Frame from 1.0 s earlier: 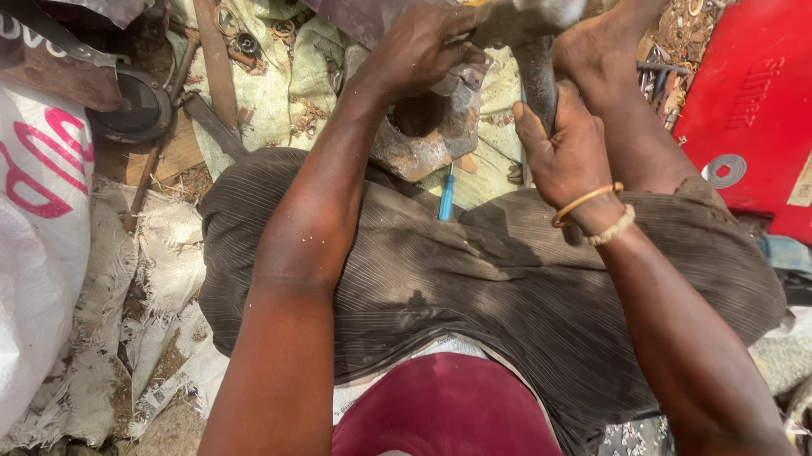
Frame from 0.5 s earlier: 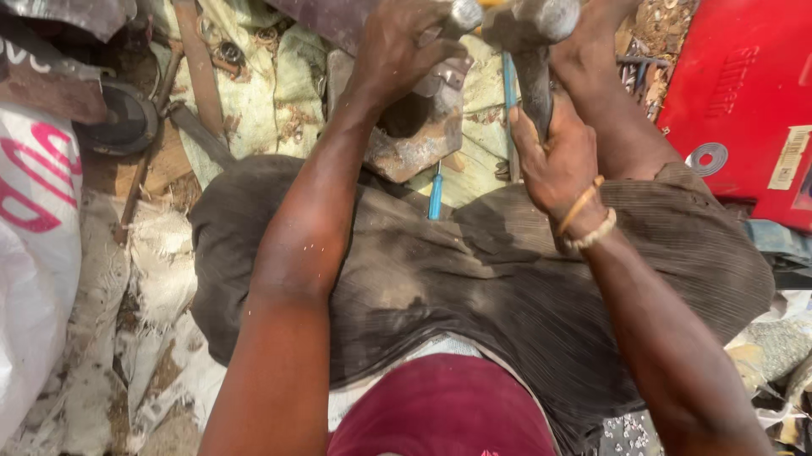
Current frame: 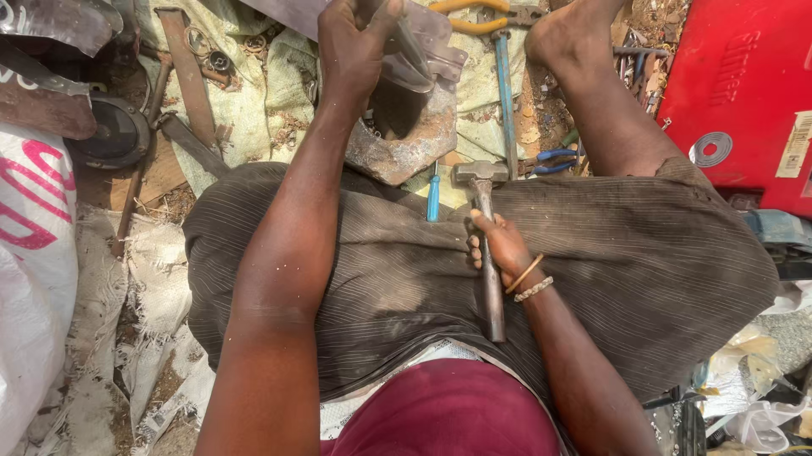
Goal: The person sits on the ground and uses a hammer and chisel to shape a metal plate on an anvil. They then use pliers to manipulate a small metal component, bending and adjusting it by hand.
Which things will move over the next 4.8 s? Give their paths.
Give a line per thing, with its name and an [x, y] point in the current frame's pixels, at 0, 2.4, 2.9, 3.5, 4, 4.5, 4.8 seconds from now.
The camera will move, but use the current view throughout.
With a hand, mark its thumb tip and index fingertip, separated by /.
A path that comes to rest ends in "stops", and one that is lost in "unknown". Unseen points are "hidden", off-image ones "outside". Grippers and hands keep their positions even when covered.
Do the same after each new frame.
steel hammer: [487, 234] [476, 240] [476, 240] [480, 236] [707, 176] [723, 164] [533, 53]
pointed steel chisel: [403, 44] [430, 51] hidden hidden [461, 25] [464, 20] hidden
dark purple metal fan blade: [304, 15] [319, 27] [323, 36] [307, 30] stops
small metal blade bracket: [438, 61] hidden hidden [413, 74] stops
left hand: [394, 12]/[393, 16] [423, 18]/[426, 12] [440, 25]/[439, 17] [445, 25]/[449, 15] [464, 44]/[455, 42] [460, 47]/[451, 38] [455, 24]/[449, 17]
right hand: [474, 219]/[473, 229] [430, 109]/[427, 81] [429, 107]/[427, 83] [479, 218]/[481, 215] [527, 82]/[532, 51] [510, 60]/[521, 46] [512, 82]/[525, 76]

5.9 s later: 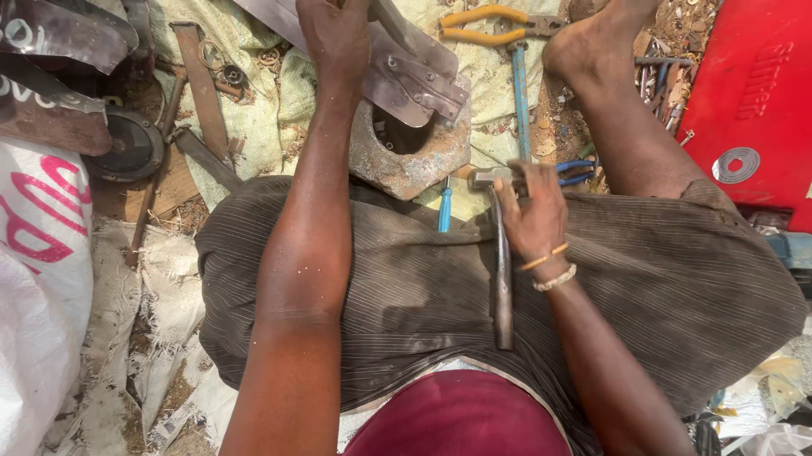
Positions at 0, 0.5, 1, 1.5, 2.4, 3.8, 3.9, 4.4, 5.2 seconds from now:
steel hammer: [501, 241] [490, 255] stops
dark purple metal fan blade: [292, 19] [301, 36] [248, 26] [237, 19] [314, 27] [314, 50] [313, 50] [314, 48] [306, 44]
small blue screwdriver: [445, 204] [445, 204] [445, 204] [445, 204] [445, 204] [463, 122] [462, 124] [485, 110] [512, 164]
small metal blade bracket: [429, 89] [411, 120] hidden hidden [434, 74] [411, 67] [409, 68] [413, 64] [422, 77]
left hand: outside [240, 88]/[232, 94] [397, 109]/[379, 85] [402, 113]/[391, 76] [395, 66]/[388, 73] [411, 49]/[410, 46] [412, 48]/[409, 42] [413, 47]/[413, 46] [409, 52]/[414, 61]
right hand: [494, 178]/[509, 163] [437, 97]/[441, 91] [398, 108]/[394, 89] [410, 102]/[410, 90] [501, 115]/[510, 115] [461, 137]/[471, 121] [463, 132]/[470, 120] [460, 97]/[466, 89] [501, 159]/[506, 150]

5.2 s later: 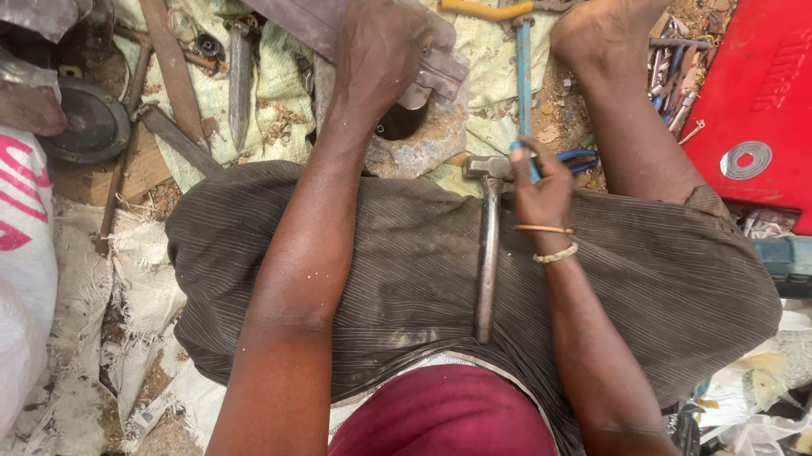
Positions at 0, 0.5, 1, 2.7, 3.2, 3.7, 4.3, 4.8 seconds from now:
dark purple metal fan blade: [304, 22] [344, 11] [344, 11] [344, 11] [304, 20] [351, 118] hidden hidden
small blue screwdriver: [523, 155] [455, 170] stops
small metal blade bracket: [438, 72] [438, 70] [488, 97] hidden hidden hidden hidden hidden
left hand: [418, 31]/[423, 40] [508, 124]/[506, 123] [519, 150]/[501, 149] unknown
right hand: [513, 152]/[518, 140] [559, 172]/[534, 170] [610, 322]/[586, 331] [665, 320]/[665, 315] [612, 311]/[614, 300] [595, 299]/[596, 291] [577, 277]/[579, 268] [571, 266]/[573, 258]

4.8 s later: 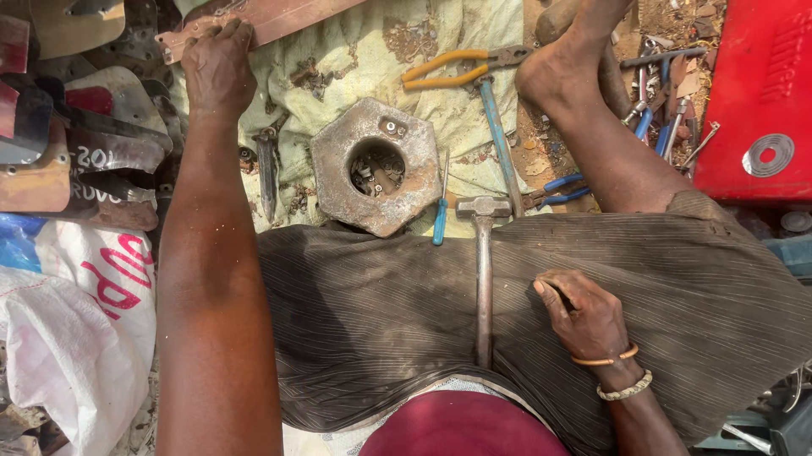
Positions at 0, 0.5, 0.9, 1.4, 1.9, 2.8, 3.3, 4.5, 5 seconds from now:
steel hammer: [483, 272] [483, 272] [483, 272] [475, 274] [511, 254] [653, 271] [488, 163] [474, 153] [449, 222]
pinkish-brown metal fan blade: [292, 13] [344, 100] [366, 214] [278, 125] [323, 123] [347, 149] [353, 157] stops
left hand: [249, 51]/[248, 41] [301, 136]/[306, 130] [388, 290]/[396, 263] [249, 123]/[221, 132] [240, 103]/[244, 96] [304, 144]/[285, 146] [308, 142]/[298, 149] stops
right hand: [537, 286]/[541, 277] [524, 311]/[543, 279] [441, 301]/[443, 273] [464, 257]/[491, 225] [494, 250]/[490, 235] [563, 240]/[586, 224] [472, 231]/[494, 229] [465, 235]/[488, 234] [447, 258]/[468, 256]

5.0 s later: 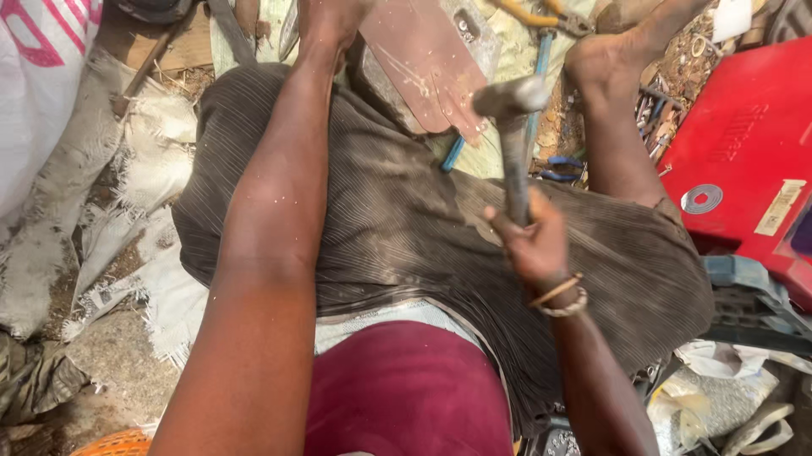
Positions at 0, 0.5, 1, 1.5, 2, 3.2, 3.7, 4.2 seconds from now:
steel hammer: [514, 165] [490, 133] [475, 144] [534, 195] [751, 200] [732, 179] [764, 213] [775, 203]
right hand: [490, 196]/[512, 203] [473, 187]/[487, 185] [463, 193]/[477, 194] [492, 224]/[509, 230] [514, 164]/[536, 173] [572, 160]/[590, 165] [661, 161]/[682, 171] [634, 176]/[647, 194]

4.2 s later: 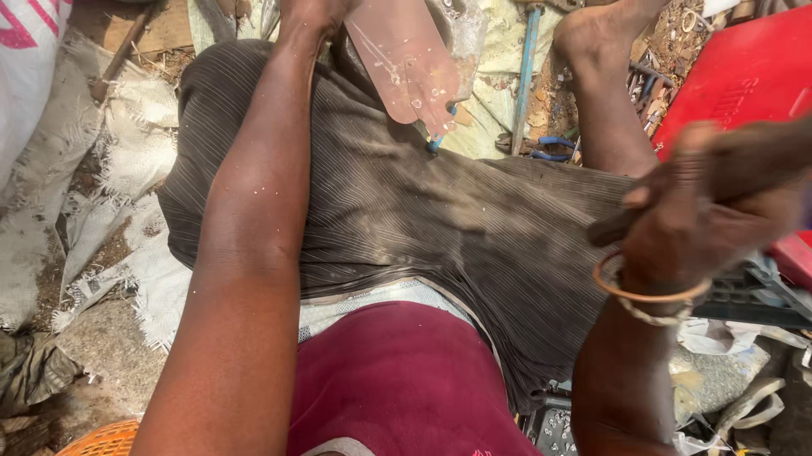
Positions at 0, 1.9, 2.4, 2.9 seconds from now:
steel hammer: [749, 165] [583, 123] [653, 92] [520, 156]
pinkish-brown metal fan blade: [393, 38] hidden [402, 47] [410, 49]
right hand: [615, 148]/[629, 166] [533, 186]/[536, 192] [584, 172]/[579, 178] [512, 190]/[506, 208]

